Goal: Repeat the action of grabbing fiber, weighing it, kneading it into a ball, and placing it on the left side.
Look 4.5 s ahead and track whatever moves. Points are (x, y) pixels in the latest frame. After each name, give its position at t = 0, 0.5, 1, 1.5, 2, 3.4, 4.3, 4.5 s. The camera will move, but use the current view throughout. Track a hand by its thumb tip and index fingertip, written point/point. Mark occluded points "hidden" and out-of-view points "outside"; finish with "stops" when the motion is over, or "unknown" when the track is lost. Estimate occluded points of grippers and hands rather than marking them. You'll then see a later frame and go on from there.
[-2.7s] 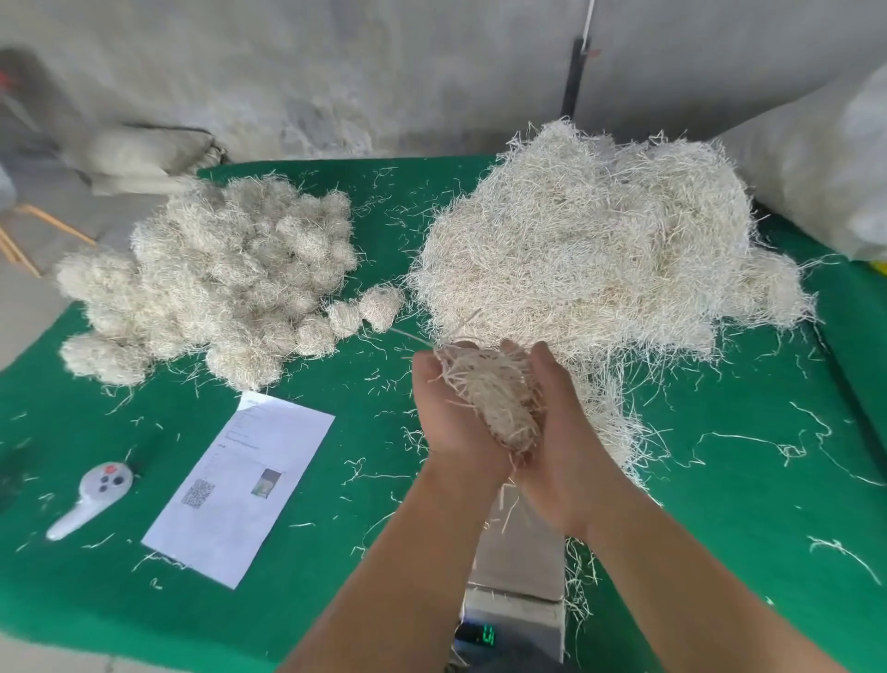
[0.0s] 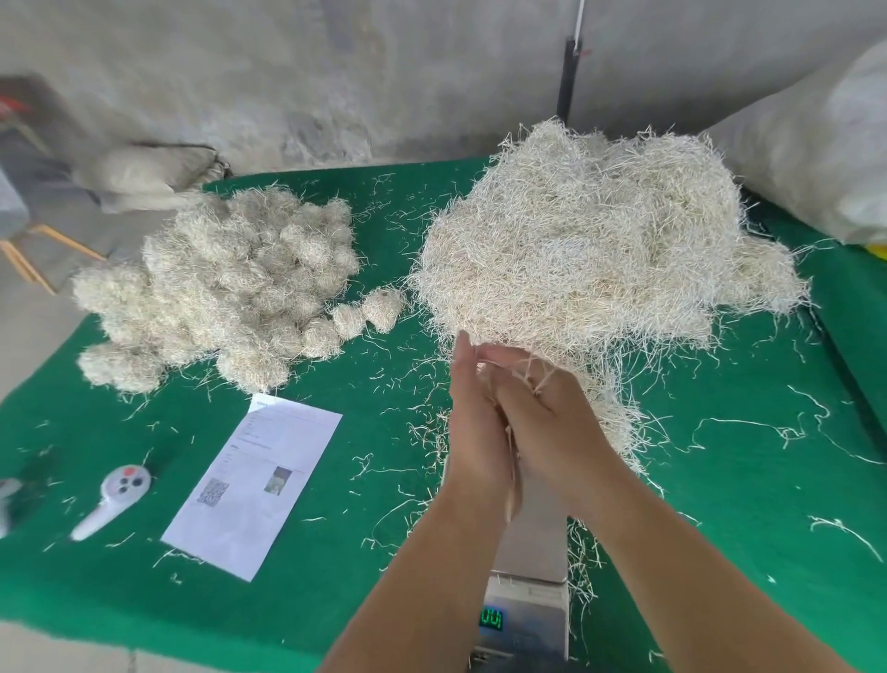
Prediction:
small ball of pale fiber: (499, 389) (435, 341) (396, 312) (322, 294) stops
bunch of pale fiber: hidden hidden hidden hidden (551, 427) (561, 373) (553, 345) (598, 352)

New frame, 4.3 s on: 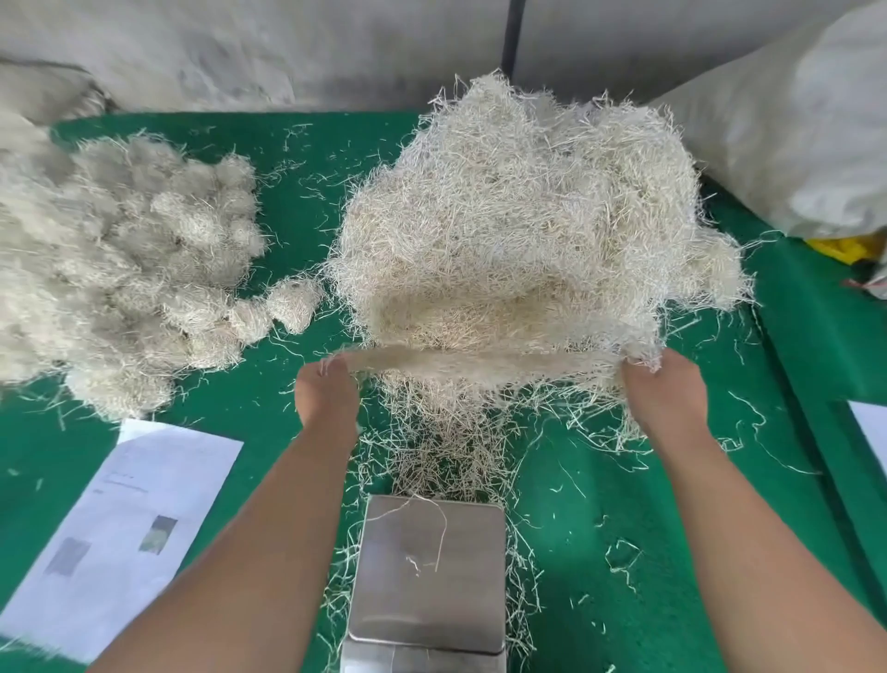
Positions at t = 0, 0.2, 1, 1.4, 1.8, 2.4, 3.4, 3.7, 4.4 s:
bunch of pale fiber: (492, 365) (543, 378) (610, 349) (537, 391) (493, 360) (506, 335) (339, 398) (380, 397) (427, 560)
left hand: (335, 362)/(348, 371) (433, 383)/(380, 345) (418, 440)/(413, 415) (372, 342)/(376, 344) (460, 320)/(471, 280) (542, 366)/(525, 323) (323, 343)/(320, 342) (342, 350)/(353, 356) (396, 604)/(363, 510)
right hand: (622, 363)/(644, 359) (605, 361)/(618, 349) (640, 288)/(668, 319) (527, 363)/(510, 382) (487, 405)/(492, 408) (492, 380)/(483, 354) (535, 346)/(530, 345) (508, 372)/(540, 314) (465, 587)/(465, 496)

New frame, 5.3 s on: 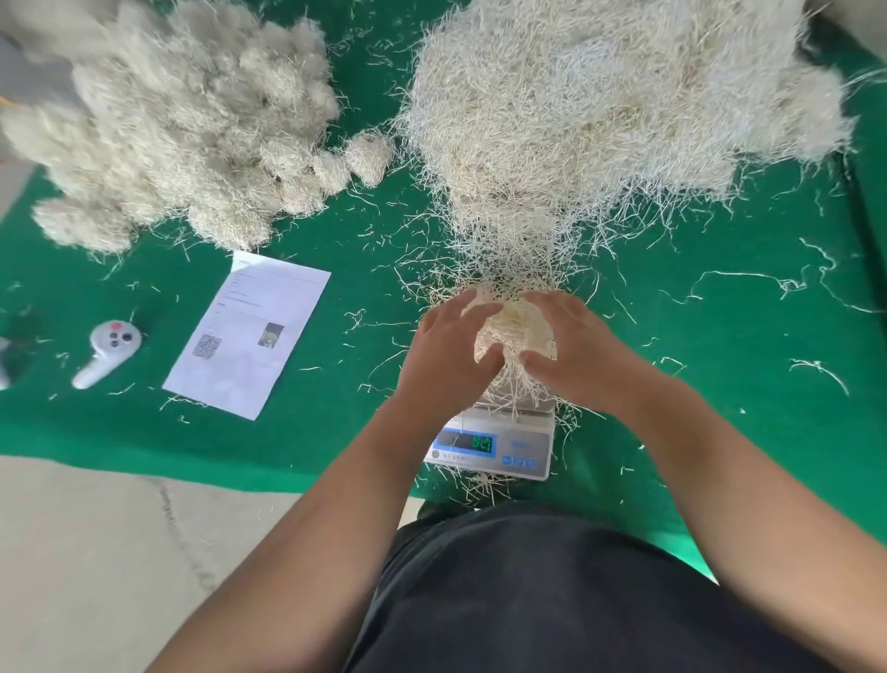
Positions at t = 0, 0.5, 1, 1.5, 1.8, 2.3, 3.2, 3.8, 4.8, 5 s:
bunch of pale fiber: (513, 347) (513, 347) (496, 341) (507, 343) (507, 343) (507, 343) (507, 343) (507, 343) (507, 343) (500, 346)
small tuft of pale fiber: hidden hidden hidden (524, 222) (520, 244) (548, 159) (518, 78) (505, 158) (530, 232) (498, 300)
left hand: (500, 344)/(498, 299) (483, 335)/(482, 297) (500, 359)/(474, 304) (460, 303)/(447, 280) (473, 273)/(477, 255) (526, 192)/(520, 176) (527, 120)/(553, 97) (434, 154)/(427, 175) (499, 223)/(492, 237) (463, 290)/(451, 295)
right hand: (519, 355)/(526, 288) (522, 354)/(530, 287) (508, 351)/(509, 304) (516, 257)/(526, 224) (527, 269)/(524, 269) (565, 167)/(570, 162) (554, 122)/(570, 33) (575, 159)/(568, 155) (571, 208)/(568, 205) (531, 294)/(531, 291)

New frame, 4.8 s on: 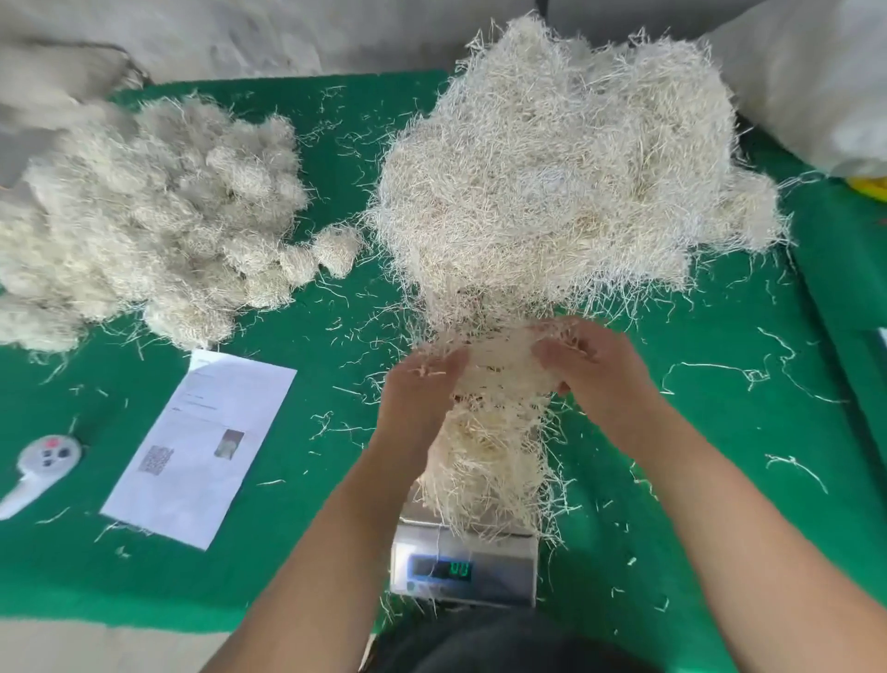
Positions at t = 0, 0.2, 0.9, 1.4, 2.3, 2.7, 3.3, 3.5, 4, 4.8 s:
bunch of pale fiber: (488, 465) (475, 466) (468, 472) (468, 472) (443, 305) (446, 280) (443, 306) (448, 284) (437, 336) (453, 325)
small tuft of pale fiber: (499, 361) (470, 421) hidden hidden hidden hidden hidden hidden hidden hidden
left hand: (467, 349)/(461, 360) (434, 411)/(422, 413) (442, 425)/(453, 394) (454, 422)/(466, 387) (446, 307)/(454, 311) (447, 255)/(498, 281) (427, 256)/(438, 229) (446, 276)/(478, 279) (410, 264)/(475, 289) (443, 259)/(482, 272)
right hand: (539, 342)/(535, 341) (504, 417)/(504, 411) (473, 441)/(487, 376) (476, 450)/(489, 383) (425, 295)/(415, 304) (443, 243)/(425, 278) (464, 252)/(427, 243) (408, 258)/(412, 250) (408, 287)/(446, 216) (436, 264)/(429, 331)

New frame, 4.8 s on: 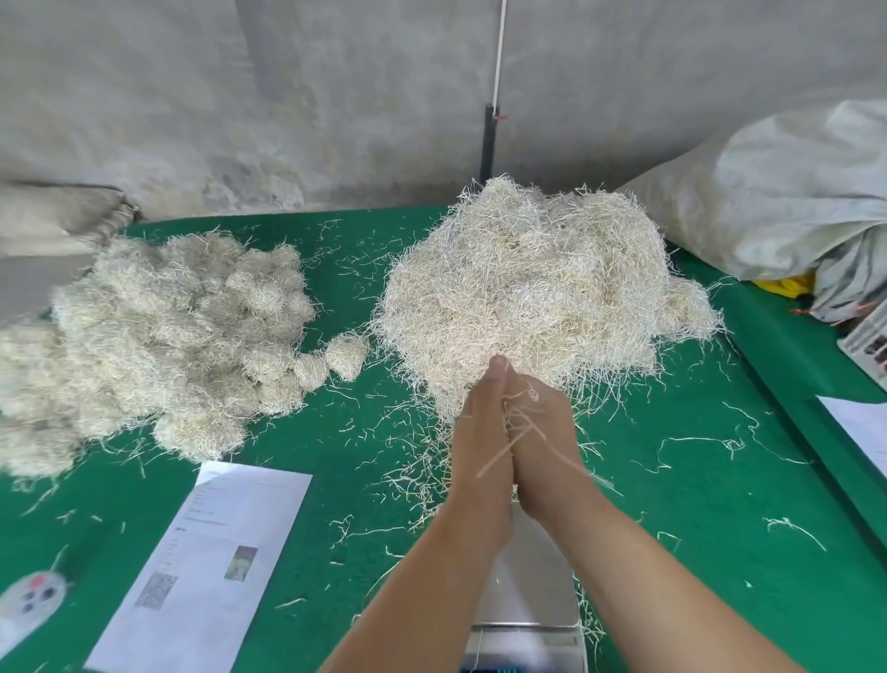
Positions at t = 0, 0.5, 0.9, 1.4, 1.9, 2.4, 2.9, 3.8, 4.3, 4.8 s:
bunch of pale fiber: (513, 409) (501, 399) (492, 391) (434, 388) hidden hidden hidden hidden hidden hidden
bunch of pale fiber: hidden hidden hidden hidden hidden hidden (507, 335) (507, 340) (526, 298) (541, 265)
left hand: (506, 358)/(525, 367) (495, 374)/(522, 383) (520, 361)/(498, 353) (451, 384)/(444, 379) (249, 301)/(201, 227) (463, 386)/(460, 357) (498, 361)/(477, 352) (488, 376)/(472, 331) (442, 391)/(445, 367) (437, 385)/(409, 362)
right hand: (492, 363)/(488, 417) (499, 357)/(473, 358) (503, 348)/(482, 392) (453, 367)/(447, 345) (433, 391)/(432, 376) (508, 358)/(522, 322) (526, 349)/(534, 317) (520, 368)/(526, 330) (554, 286)/(552, 270) (575, 246)/(606, 223)

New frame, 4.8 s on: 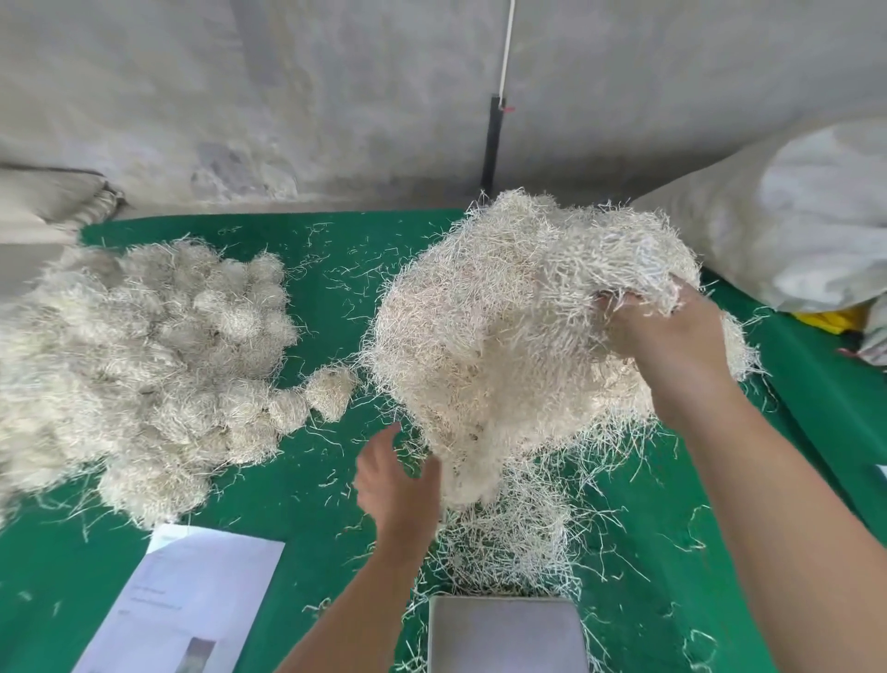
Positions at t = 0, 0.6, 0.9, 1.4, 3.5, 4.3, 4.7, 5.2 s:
bunch of pale fiber: (568, 319) (547, 332) (575, 314) (535, 288) (458, 474) (466, 497) (513, 616) outside
left hand: (434, 452)/(400, 421) (476, 461)/(431, 432) (433, 496)/(418, 496) (453, 418)/(398, 397) (437, 458)/(467, 469) (474, 488)/(475, 488) (476, 605)/(475, 610) (448, 650)/(418, 586)
right hand: (615, 302)/(653, 270) (583, 322)/(620, 281) (630, 293)/(669, 264) (577, 274)/(586, 217) (536, 531)/(535, 501) (588, 474)/(597, 407) (554, 593)/(570, 546) (580, 652)/(607, 579)

